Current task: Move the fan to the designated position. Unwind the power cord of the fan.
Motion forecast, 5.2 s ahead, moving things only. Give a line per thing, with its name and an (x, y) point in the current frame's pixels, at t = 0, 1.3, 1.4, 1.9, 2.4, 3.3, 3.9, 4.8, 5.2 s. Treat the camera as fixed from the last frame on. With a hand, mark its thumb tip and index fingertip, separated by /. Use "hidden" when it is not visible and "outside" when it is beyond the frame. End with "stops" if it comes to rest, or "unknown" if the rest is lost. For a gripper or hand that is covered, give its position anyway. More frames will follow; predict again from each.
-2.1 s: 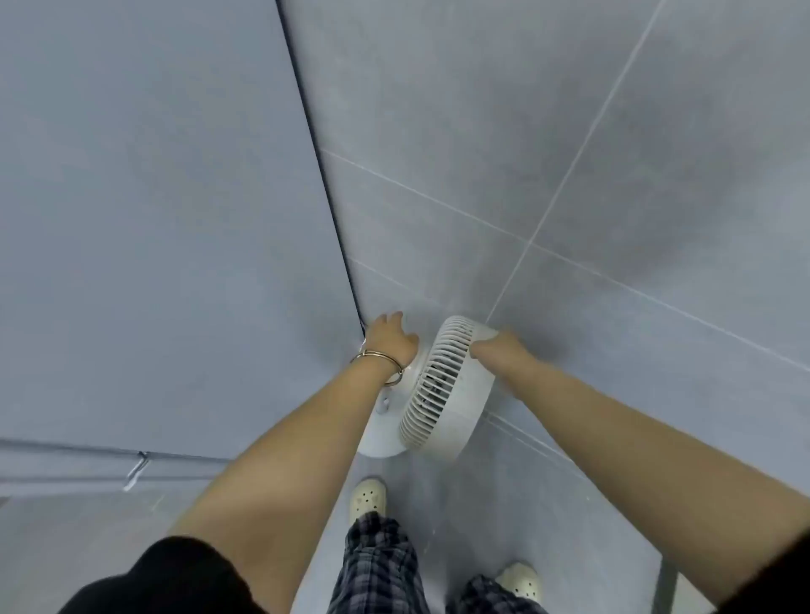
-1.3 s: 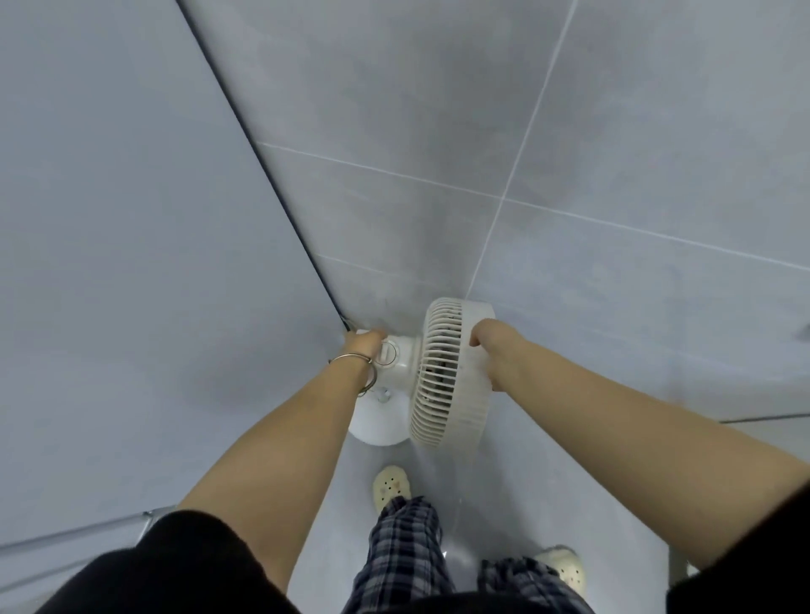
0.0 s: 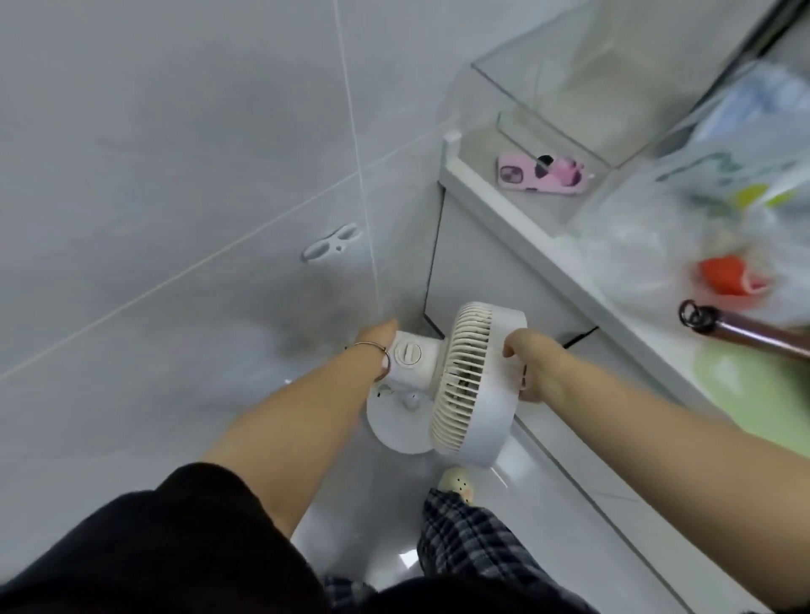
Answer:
white pedestal fan: (445, 380) (494, 400) (490, 393) (450, 383) stops
white power cord with plug: (383, 391) (383, 391) (383, 391) (383, 391) (378, 400) (372, 411) (354, 425) (364, 450) (365, 436)
left hand: (399, 328)/(401, 337) (436, 321)/(441, 316) (429, 327)/(431, 318) (380, 349)/(386, 350) (364, 385)/(369, 383) (366, 405)/(367, 389) (354, 415)/(352, 406) (368, 416)/(355, 394) (364, 411)/(356, 391)
right hand: (510, 359)/(507, 353) (522, 350)/(547, 350) (507, 348)/(537, 345) (413, 355)/(429, 319) (403, 396)/(405, 361) (381, 388)/(378, 371) (354, 393)/(346, 392) (372, 410)/(371, 416) (370, 404)/(362, 395)

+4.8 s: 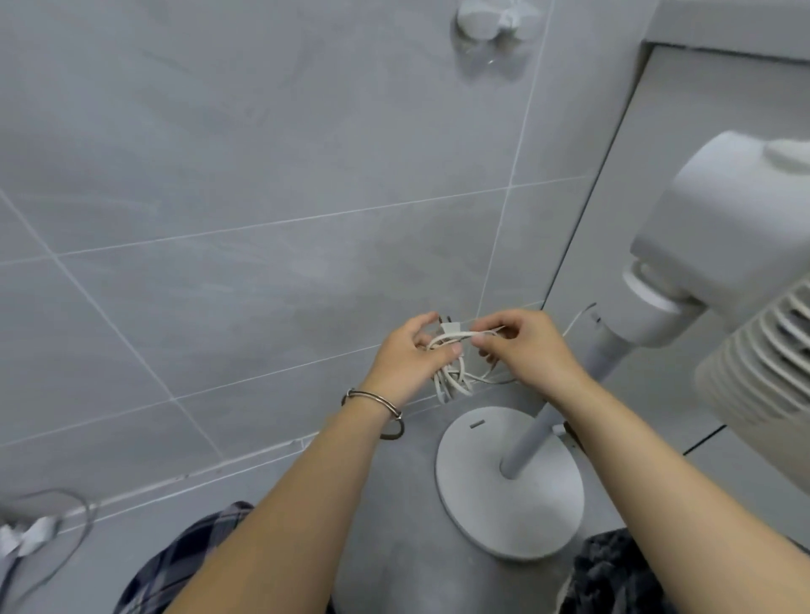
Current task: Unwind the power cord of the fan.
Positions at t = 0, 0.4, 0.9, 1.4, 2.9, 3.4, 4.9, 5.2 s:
white power cord with plug: (453, 363) (452, 366) (459, 367) (461, 372) (450, 366) (462, 341) (455, 340) (452, 340)
left hand: (460, 344)/(444, 310) (451, 346)/(444, 317) (455, 340)/(465, 328) (452, 342)/(462, 340) (418, 353)/(439, 343) (483, 341)/(461, 299) (449, 356)/(455, 323) (458, 348)/(454, 329)
right hand: (471, 337)/(471, 333) (464, 339)/(453, 323) (472, 337)/(464, 334) (477, 336)/(477, 348) (461, 366)/(478, 378) (484, 309)/(489, 332) (486, 328)/(474, 303) (464, 326)/(466, 312)

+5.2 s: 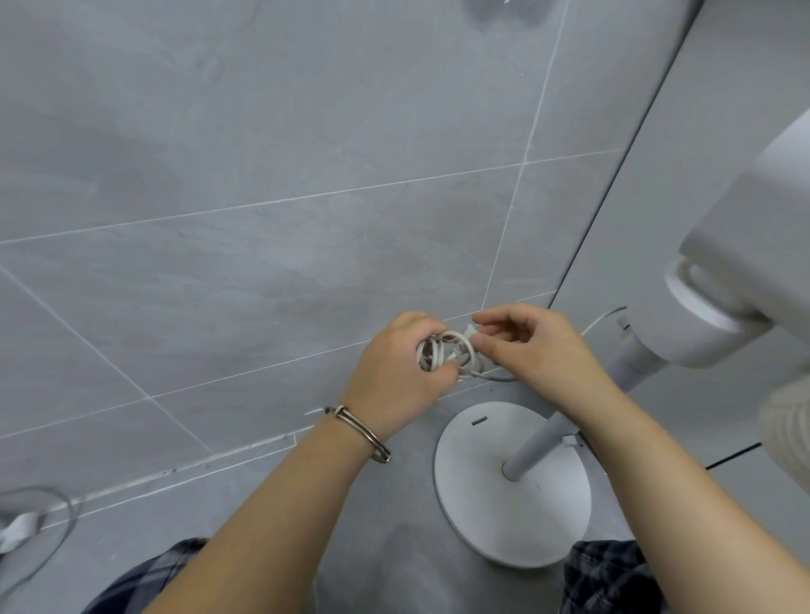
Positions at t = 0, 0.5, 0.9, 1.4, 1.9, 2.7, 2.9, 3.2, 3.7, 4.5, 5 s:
white power cord with plug: (451, 352) (454, 351) (468, 358) (466, 351) (463, 330) (464, 334) (455, 343) (451, 366) (451, 376) (450, 373) (466, 355)
left hand: (458, 363)/(454, 338) (455, 359)/(456, 321) (452, 370)/(458, 349) (434, 323)/(444, 332) (427, 334)/(446, 312) (436, 335)/(452, 358) (431, 353)/(441, 353) (438, 358)/(452, 354) (438, 357)/(449, 348) (432, 345)/(445, 302) (449, 327)/(442, 367)
right hand: (465, 335)/(469, 319) (478, 347)/(473, 329) (481, 342)/(485, 330) (497, 328)/(496, 320) (522, 321)/(505, 306) (508, 323)/(482, 308) (506, 305)/(484, 310) (452, 341)/(444, 317) (464, 362)/(456, 362) (457, 363)/(458, 365) (483, 333)/(488, 339)

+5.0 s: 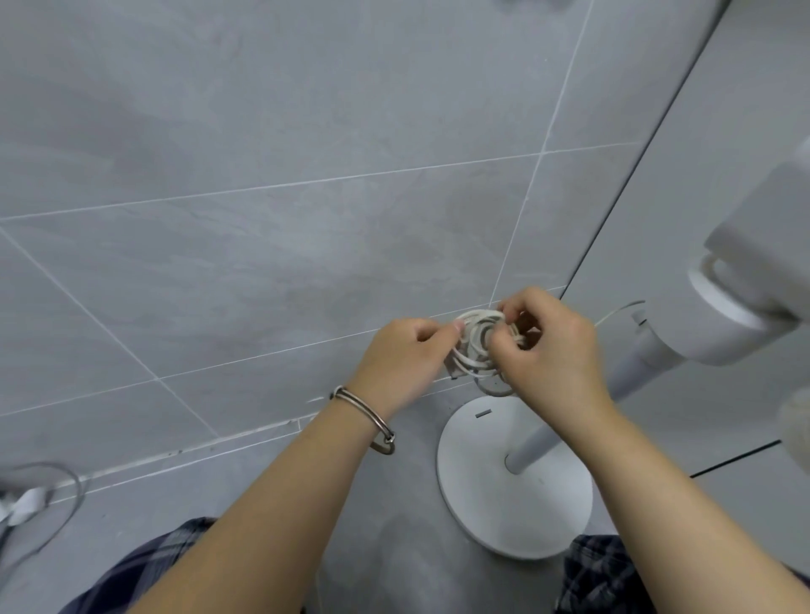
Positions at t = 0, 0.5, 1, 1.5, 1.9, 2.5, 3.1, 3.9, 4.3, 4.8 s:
white power cord with plug: (480, 346) (473, 354) (478, 360) (486, 357) (467, 348) (486, 352) (467, 357) (460, 358) (460, 356) (454, 354)
left hand: (463, 316)/(455, 357) (450, 329)/(467, 347) (452, 335)/(470, 351) (450, 345)/(469, 350) (434, 331)/(453, 339) (439, 348)/(457, 300) (450, 334)/(451, 365) (461, 353)/(468, 372) (446, 357)/(458, 371) (440, 350)/(451, 363)
right hand: (498, 324)/(504, 330) (472, 334)/(464, 331) (491, 326)/(486, 335) (526, 288)/(520, 297) (518, 291)/(498, 294) (498, 323)/(487, 334) (467, 328)/(465, 326) (478, 367)/(475, 370) (481, 361)/(486, 370) (478, 357)/(478, 353)

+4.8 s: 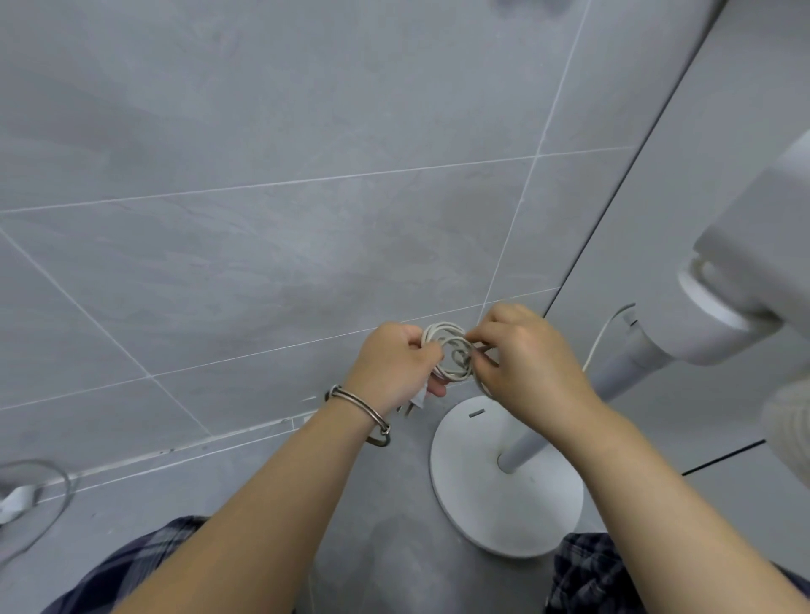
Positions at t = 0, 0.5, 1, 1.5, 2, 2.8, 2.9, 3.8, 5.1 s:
white power cord with plug: (448, 353) (455, 341) (474, 343) (486, 349) (468, 368) (444, 371) (447, 369) (462, 349) (474, 357)
left hand: (434, 349)/(446, 362) (439, 326)/(442, 349) (434, 338)/(444, 340) (442, 376)/(469, 315) (446, 367)/(468, 379) (433, 374)/(451, 386) (435, 368)/(448, 379) (431, 306)/(437, 313) (455, 332)/(464, 351)
right hand: (472, 356)/(472, 353) (473, 333)/(484, 351) (515, 296)/(505, 309) (509, 299)/(507, 320) (520, 296)/(495, 314) (478, 336)/(466, 351) (468, 347)/(469, 358) (487, 358)/(483, 361) (489, 331)/(478, 336)

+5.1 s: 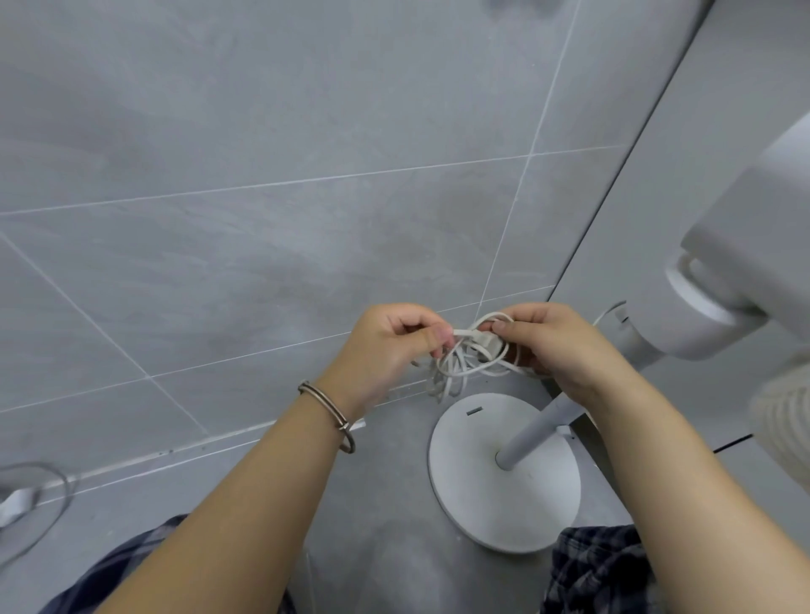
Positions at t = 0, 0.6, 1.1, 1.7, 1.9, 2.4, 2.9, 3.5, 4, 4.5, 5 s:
white power cord with plug: (470, 352) (479, 348) (493, 335) (449, 328) (443, 333) (445, 328) (460, 327) (447, 349) (442, 339) (455, 330) (450, 357)
left hand: (451, 328)/(460, 346) (378, 303)/(385, 312) (467, 388)/(476, 342) (436, 337)/(436, 356) (435, 337)/(445, 348) (437, 335)/(445, 348) (415, 327)/(428, 343) (422, 335)/(433, 354) (412, 325)/(413, 346) (397, 323)/(412, 333) (409, 351)/(420, 358)
right hand: (484, 327)/(473, 331) (505, 320)/(492, 331) (518, 314)/(505, 311) (520, 299)/(501, 282) (484, 333)/(457, 322) (474, 337)/(473, 334) (528, 282)/(521, 289) (516, 356)/(486, 330) (480, 310)/(475, 319) (558, 269)/(545, 277) (531, 274)/(530, 254)

